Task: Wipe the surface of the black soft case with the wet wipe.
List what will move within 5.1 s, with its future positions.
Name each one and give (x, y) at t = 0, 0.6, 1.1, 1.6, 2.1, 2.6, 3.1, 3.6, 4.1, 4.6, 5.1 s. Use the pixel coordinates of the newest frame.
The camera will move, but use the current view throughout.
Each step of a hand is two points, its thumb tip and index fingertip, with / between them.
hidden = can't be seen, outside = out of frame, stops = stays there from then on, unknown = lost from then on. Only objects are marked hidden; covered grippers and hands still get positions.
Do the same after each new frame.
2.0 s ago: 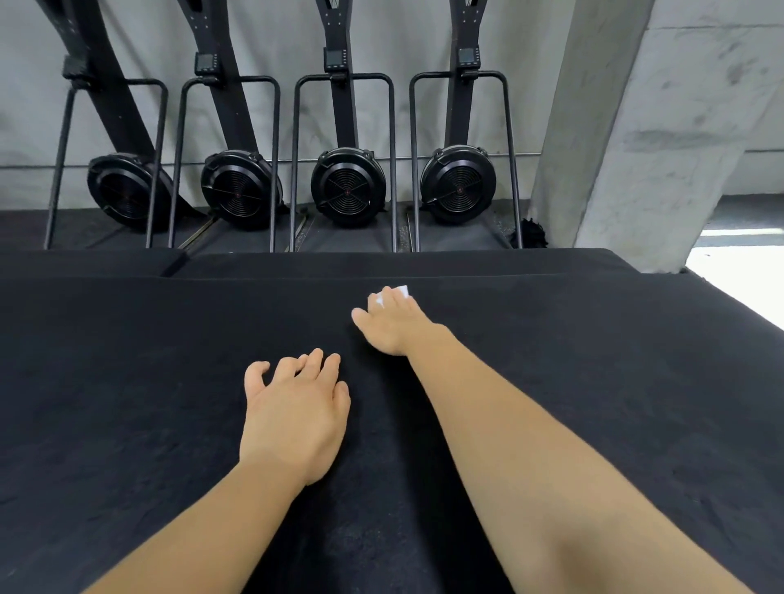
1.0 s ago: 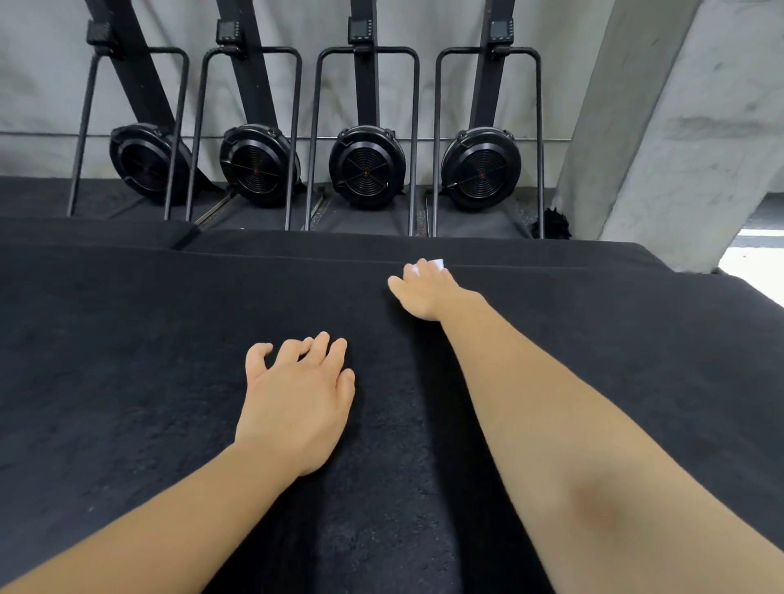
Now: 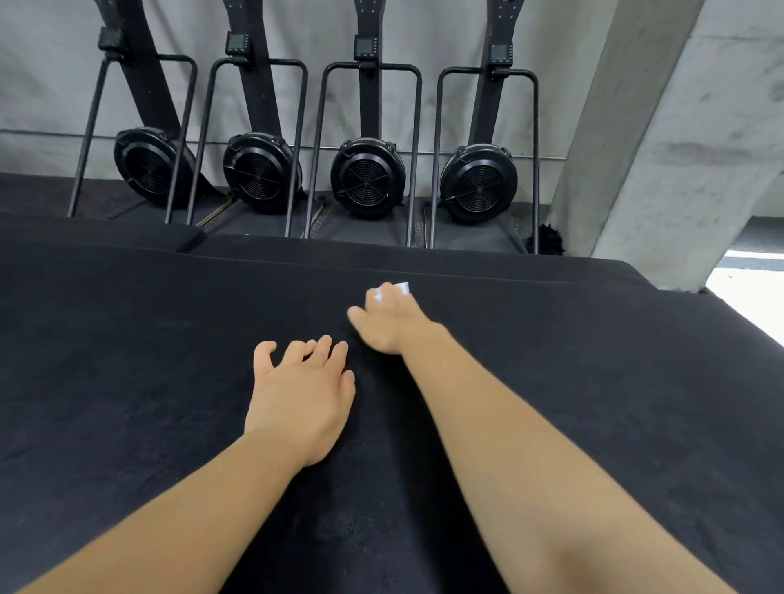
white wet wipe: (392, 291) (523, 289) (447, 336) (614, 292) (535, 289) (620, 290) (541, 334) (616, 327) (613, 336) (570, 350) (673, 355)
left hand: (346, 366)/(343, 339) (345, 367)/(341, 334) (361, 342)/(345, 365) (457, 353)/(434, 344) (462, 354)/(437, 344) (460, 355)/(436, 330) (460, 349)/(436, 359) (455, 351)/(433, 350) (461, 352)/(435, 351) (459, 350)/(434, 352) (458, 350)/(434, 359)
right hand: (356, 307)/(373, 313) (499, 300)/(506, 286) (431, 363)/(426, 331) (589, 299)/(598, 280) (507, 300)/(508, 308) (601, 293)/(598, 283) (510, 353)/(513, 354) (596, 339)/(585, 328) (581, 346)/(583, 340) (550, 371)/(540, 347) (624, 362)/(640, 343)

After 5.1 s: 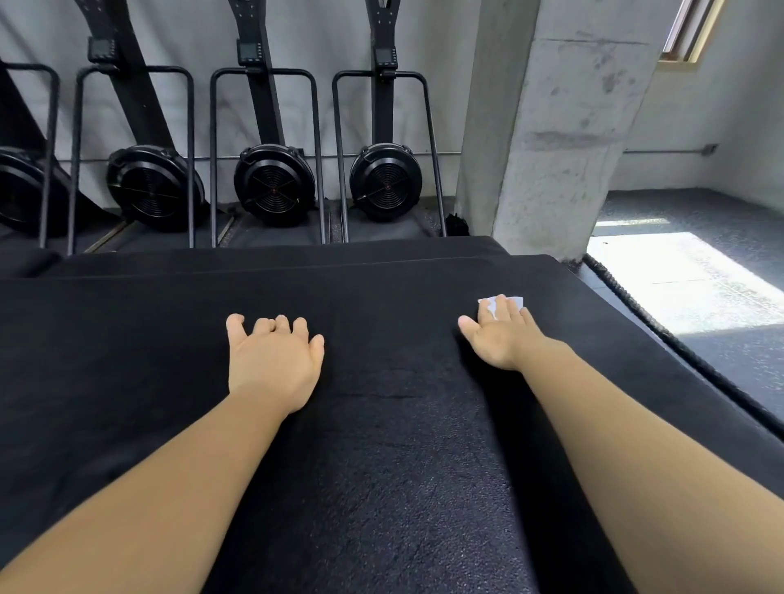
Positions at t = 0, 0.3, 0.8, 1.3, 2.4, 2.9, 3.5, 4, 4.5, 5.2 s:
white wet wipe: (501, 306) (385, 335) (493, 320) (458, 333) (444, 358) (448, 371) (443, 386) (476, 392) (524, 409) (549, 416)
left hand: (309, 330)/(295, 344) (308, 331)/(294, 347) (310, 331)/(295, 340) (309, 329)/(293, 343) (312, 327)/(283, 302) (312, 408)/(278, 381) (320, 439)/(278, 407) (308, 439)/(277, 428) (311, 437)/(275, 413) (307, 438)/(274, 408)
right hand: (462, 318)/(482, 301) (337, 364)/(365, 331) (469, 337)/(472, 315) (409, 352)/(439, 327) (395, 386)/(423, 351) (422, 400)/(421, 367) (391, 420)/(420, 382) (449, 428)/(447, 387) (458, 427)/(496, 390) (529, 449)/(517, 406)

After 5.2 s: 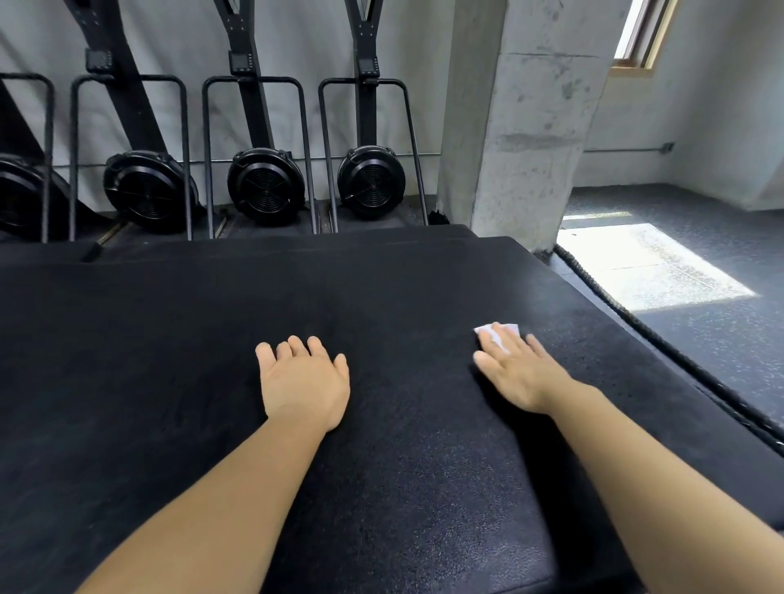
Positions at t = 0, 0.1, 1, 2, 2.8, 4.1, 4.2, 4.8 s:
white wet wipe: (497, 336) (518, 332) (429, 362) (372, 386) (437, 388) (364, 448) (374, 448) (557, 417)
left hand: (334, 351)/(307, 339) (334, 350)/(308, 339) (332, 352)/(306, 348) (327, 352)/(311, 369) (312, 380)/(304, 399) (317, 399)/(301, 392) (317, 399)/(301, 387) (318, 399)/(301, 399)
right hand: (483, 355)/(477, 334) (499, 349)/(499, 326) (413, 390)/(406, 365) (344, 419)/(351, 378) (387, 421)/(416, 376) (317, 508)/(341, 437) (342, 504)/(351, 436) (519, 440)/(524, 402)

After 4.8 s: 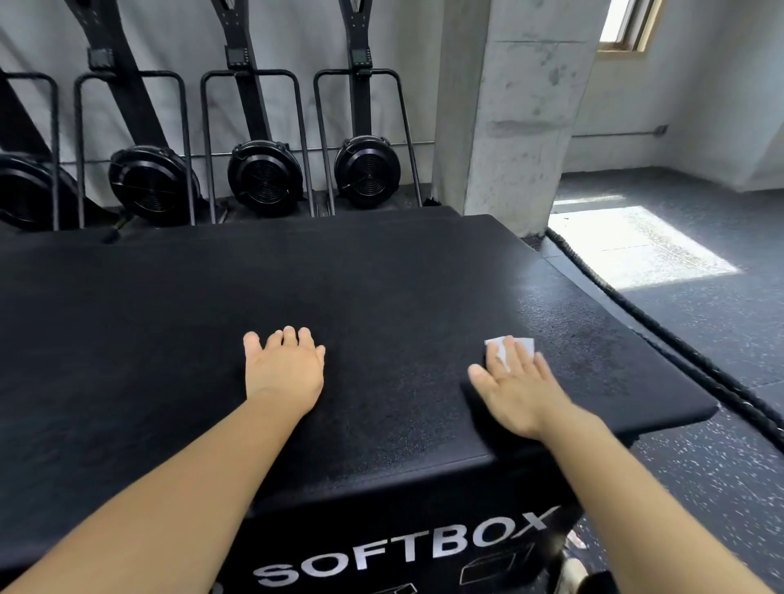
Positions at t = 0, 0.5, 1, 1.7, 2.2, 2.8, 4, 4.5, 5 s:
white wet wipe: (510, 350) (357, 405) (531, 371) (432, 416) (495, 414) (447, 432) (668, 381) (537, 395) (652, 363)
left hand: (314, 340)/(300, 344) (320, 367)/(311, 373) (340, 369)/(309, 358) (338, 368)/(307, 372) (339, 369)/(307, 373) (337, 369)/(306, 368) (470, 347)/(434, 362) (475, 352)/(435, 361) (477, 351)/(436, 359)
right hand: (477, 368)/(485, 343) (325, 450)/(338, 395) (501, 390)/(512, 355) (418, 458)/(404, 405) (457, 437)/(477, 388) (434, 486)/(419, 423) (657, 405)/(640, 364) (521, 428)/(509, 381) (622, 373)/(630, 350)

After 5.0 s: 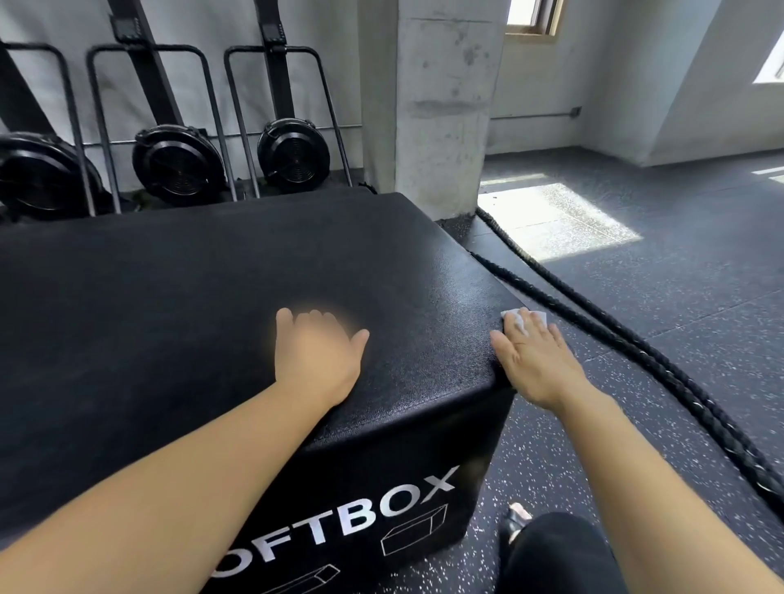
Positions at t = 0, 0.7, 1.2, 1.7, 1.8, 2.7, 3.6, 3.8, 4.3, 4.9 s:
white wet wipe: (523, 320) (428, 305) (506, 296) (371, 290) (409, 281) (364, 276) (371, 267) (345, 266) (448, 242) (337, 264)
left hand: (358, 325)/(323, 337) (342, 323)/(326, 336) (345, 324)/(326, 333) (345, 326)/(329, 330) (346, 327)/(328, 328) (342, 321)/(322, 336) (308, 278)/(298, 286) (308, 280)/(298, 284) (313, 278)/(296, 281) (310, 284)/(298, 283)
right hand: (496, 332)/(508, 310) (408, 328)/(409, 308) (460, 301)/(489, 290) (361, 304)/(357, 311) (397, 296)/(391, 299) (362, 295)/(356, 295) (337, 285)/(354, 268) (328, 281)/(331, 265) (426, 251)/(437, 245) (320, 276)/(318, 280)

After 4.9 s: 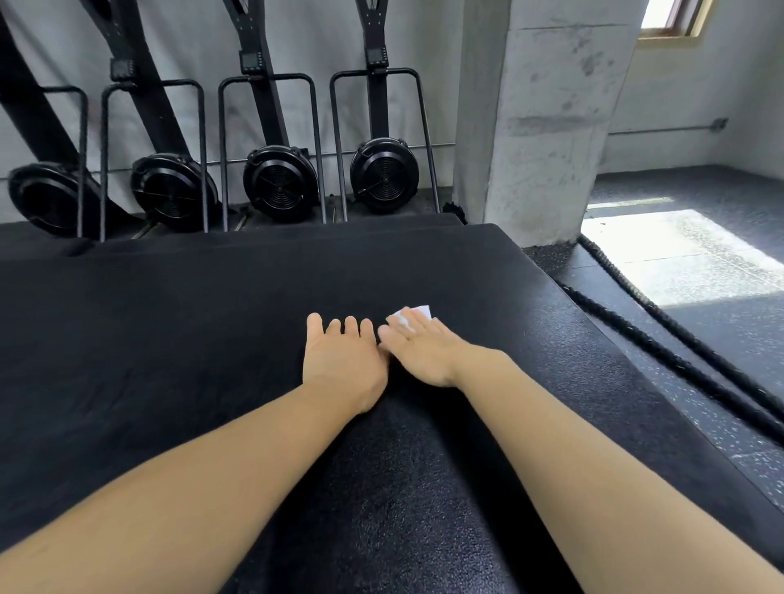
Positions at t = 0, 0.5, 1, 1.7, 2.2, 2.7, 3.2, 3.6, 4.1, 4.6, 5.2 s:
white wet wipe: (409, 317) (538, 281) (410, 306) (535, 273) (403, 287) (526, 262) (413, 276) (464, 256) (487, 260) (416, 267) (509, 244)
left hand: (374, 341)/(361, 335) (381, 338)/(361, 327) (375, 333)/(360, 343) (378, 302)/(364, 287) (375, 307)/(364, 302) (380, 305)/(365, 287) (380, 305)/(365, 300) (381, 304)/(365, 284) (383, 305)/(366, 286) (376, 272)/(362, 291) (389, 274)/(375, 263)
right hand: (386, 333)/(385, 333) (512, 289)/(524, 289) (383, 324)/(384, 326) (501, 278)/(518, 284) (380, 293)/(386, 292) (505, 268)/(512, 280) (387, 292)/(394, 300) (452, 264)/(452, 278) (454, 263)/(474, 262) (400, 276)/(401, 271) (477, 246)/(498, 243)

